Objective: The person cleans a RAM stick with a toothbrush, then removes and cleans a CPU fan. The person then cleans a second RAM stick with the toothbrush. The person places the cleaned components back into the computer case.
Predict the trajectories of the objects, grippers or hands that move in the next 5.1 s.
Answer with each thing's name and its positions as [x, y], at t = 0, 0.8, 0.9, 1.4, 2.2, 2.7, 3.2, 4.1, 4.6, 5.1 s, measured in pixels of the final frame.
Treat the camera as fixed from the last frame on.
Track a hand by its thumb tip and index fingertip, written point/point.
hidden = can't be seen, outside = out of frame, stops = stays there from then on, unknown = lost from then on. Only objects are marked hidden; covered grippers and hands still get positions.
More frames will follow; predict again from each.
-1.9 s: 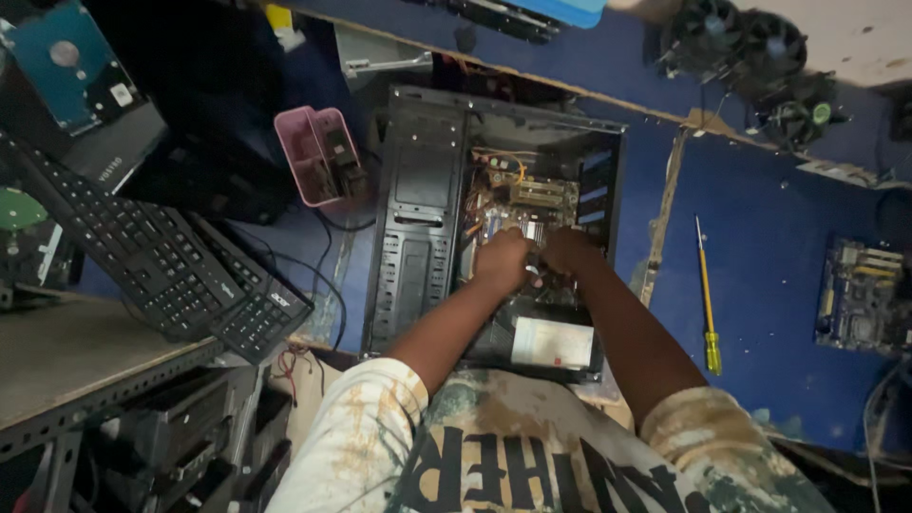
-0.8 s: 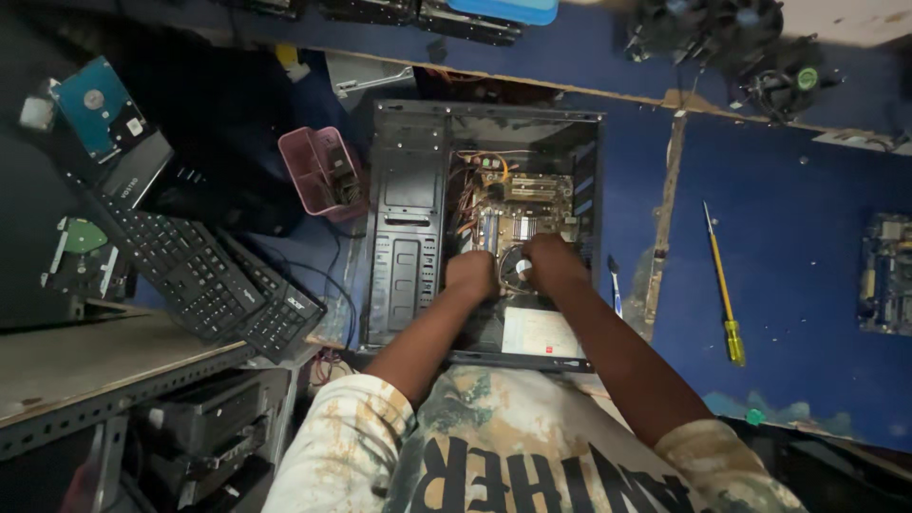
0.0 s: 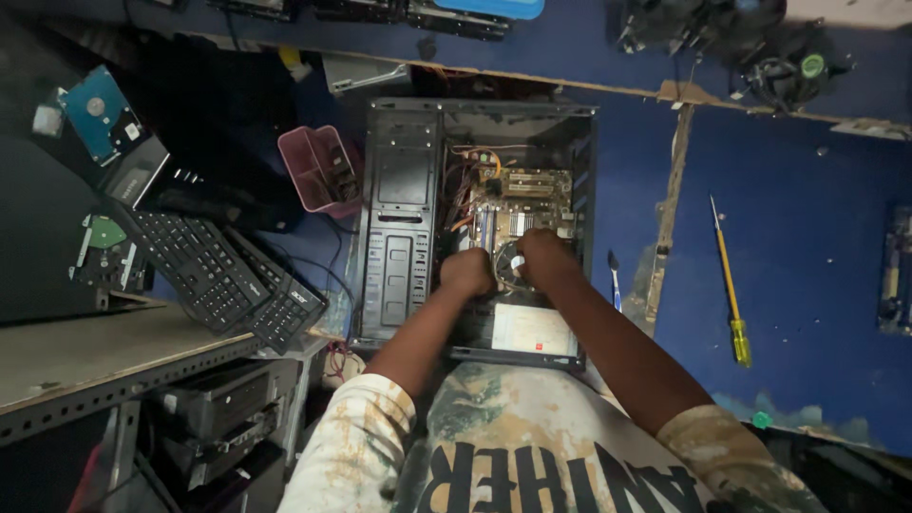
left hand: [488, 283]/[482, 271] [495, 280]/[485, 267] [505, 266]/[495, 271] [500, 271]/[496, 255] [495, 265]/[495, 248] [484, 279]/[483, 256] [480, 273]/[478, 258] [482, 266]/[475, 259] [481, 272]/[474, 262] [476, 281]/[473, 271]
right hand: [521, 272]/[521, 256] [497, 261]/[504, 231] [488, 261]/[483, 250] [536, 391]/[502, 375] [526, 283]/[529, 258] [528, 275]/[535, 258] [531, 267]/[540, 257] [534, 254]/[544, 247] [528, 263]/[539, 255] [522, 270]/[536, 267]

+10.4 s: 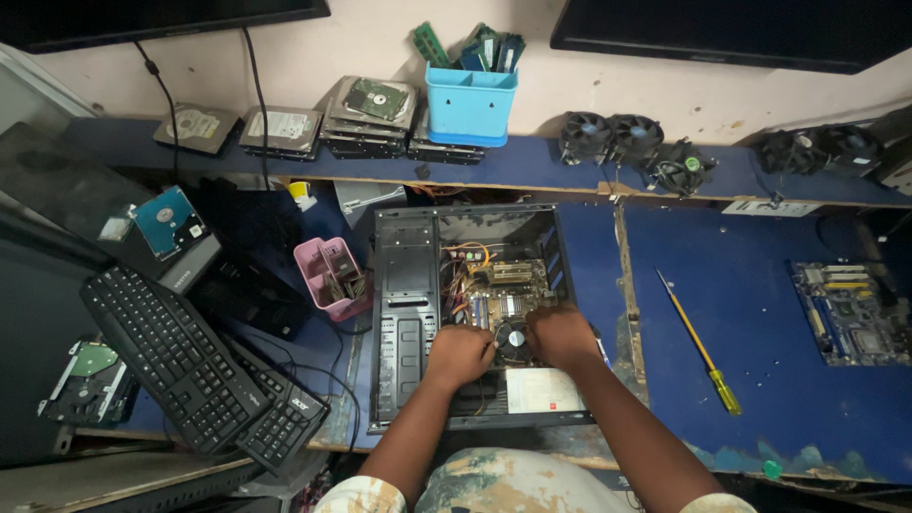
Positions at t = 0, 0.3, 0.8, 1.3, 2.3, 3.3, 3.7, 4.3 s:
left hand: [494, 347]/[485, 347] [496, 347]/[485, 347] [496, 345]/[486, 345] [496, 346]/[486, 346] [496, 342]/[498, 295] [506, 339]/[504, 294] [503, 341]/[501, 298] [482, 323]/[478, 299]
right hand: [527, 332]/[535, 327] [528, 333]/[537, 328] [529, 334]/[537, 328] [530, 335]/[538, 329] [524, 334]/[519, 287] [518, 349]/[520, 294] [533, 331]/[536, 301] [608, 390]/[625, 389]

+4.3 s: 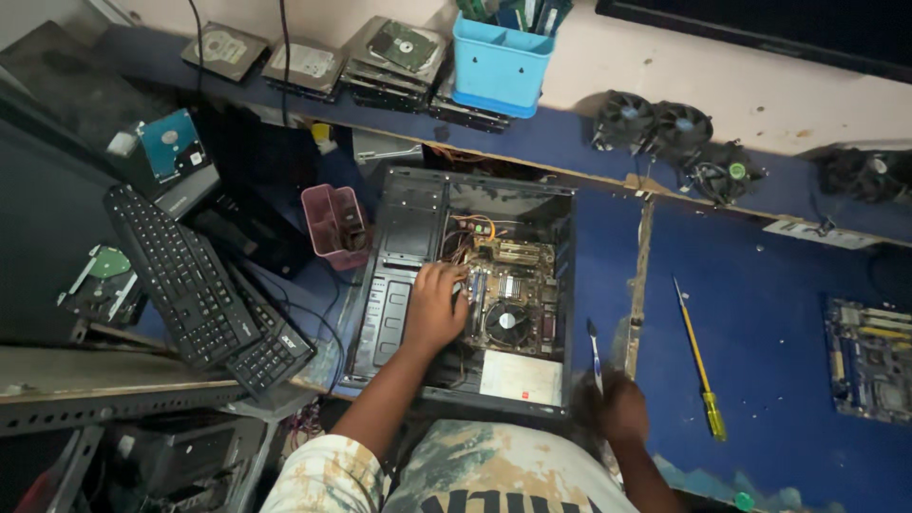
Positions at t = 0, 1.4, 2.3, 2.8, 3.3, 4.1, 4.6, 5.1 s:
white and blue toothbrush: [597, 366] [544, 267] [543, 268] [541, 267] [542, 266] [541, 265] stops
left hand: [462, 295]/[461, 270] [486, 291]/[479, 267] [468, 312]/[477, 273] [467, 331]/[480, 277] [470, 308]/[479, 274] [475, 307]/[480, 295] [462, 314]/[492, 272] [484, 299]/[475, 290]
right hand: [589, 386]/[608, 387] [546, 296]/[542, 282] [548, 293]/[542, 279] [547, 293]/[543, 280] [547, 292]/[541, 279] [548, 293]/[544, 279] stops

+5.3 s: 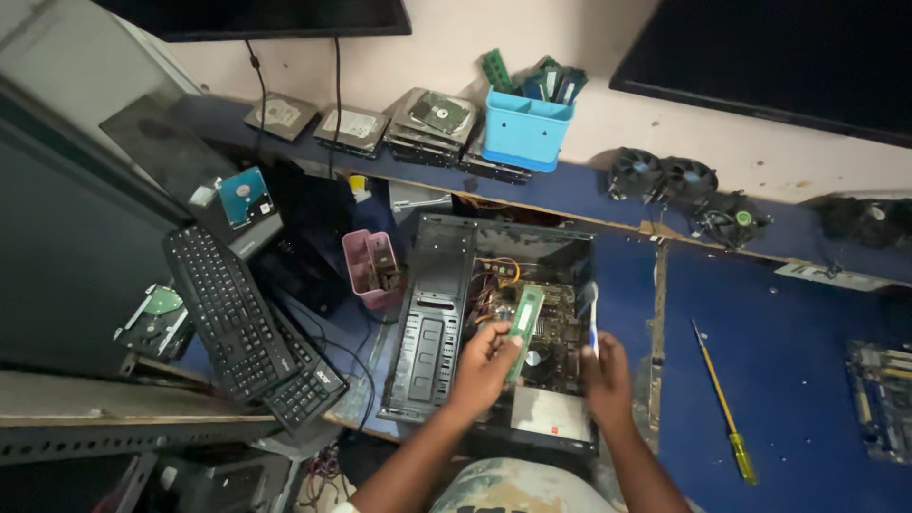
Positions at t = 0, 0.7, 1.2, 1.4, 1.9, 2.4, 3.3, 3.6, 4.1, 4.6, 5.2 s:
white and blue toothbrush: [593, 329] [572, 405] [560, 397] [595, 380] [600, 377] [587, 379] [602, 377] [608, 372] [563, 397] [602, 383] [575, 389]
green RAM stick: [523, 332] [534, 361] [532, 354] [526, 355] [526, 355] [524, 351] [524, 356] [522, 357] [532, 356] [528, 362] [525, 356]
left hand: [518, 345]/[520, 333] [512, 368]/[528, 353] [502, 343]/[526, 348] [494, 338]/[524, 350] [482, 332]/[528, 347] [471, 334]/[526, 344] [511, 356]/[520, 349] [510, 357]/[518, 349] [513, 356]/[524, 351] [518, 362]/[526, 354] [512, 359]/[518, 351]
right hand: [588, 352]/[589, 341] [578, 416]/[580, 397] [572, 413]/[571, 393] [605, 392]/[607, 377] [612, 390]/[615, 375] [601, 393]/[602, 379] [614, 390]/[618, 376] [619, 388]/[625, 373] [577, 411]/[578, 394] [612, 396]/[620, 386] [589, 396]/[593, 386]

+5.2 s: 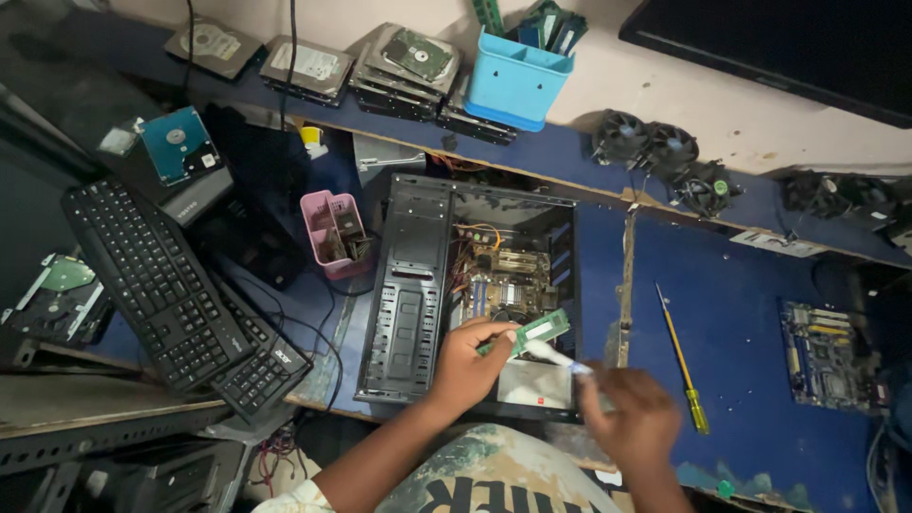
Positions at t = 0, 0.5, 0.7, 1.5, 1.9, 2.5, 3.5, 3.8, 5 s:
white and blue toothbrush: [574, 366] [584, 364] [598, 359] [577, 362] [592, 354] [573, 370] [606, 335] [606, 330] hidden
green RAM stick: [524, 335] [527, 338] [522, 338] [522, 333] [521, 335] [527, 334] [517, 331] [512, 324] [502, 299]
left hand: [511, 339]/[517, 330] [513, 340]/[520, 331] [510, 338]/[515, 330] [509, 335]/[515, 326] [511, 338]/[517, 328] [512, 338]/[518, 328] [501, 332]/[507, 325] [495, 328]/[502, 320] [493, 275]/[481, 267]
right hand: [589, 373]/[592, 363] [597, 372]/[601, 367] [613, 368]/[612, 358] [589, 369]/[594, 358] [603, 368]/[608, 355] [588, 379]/[590, 366] [614, 352]/[622, 340] [613, 352]/[610, 344] [505, 299]/[503, 301]

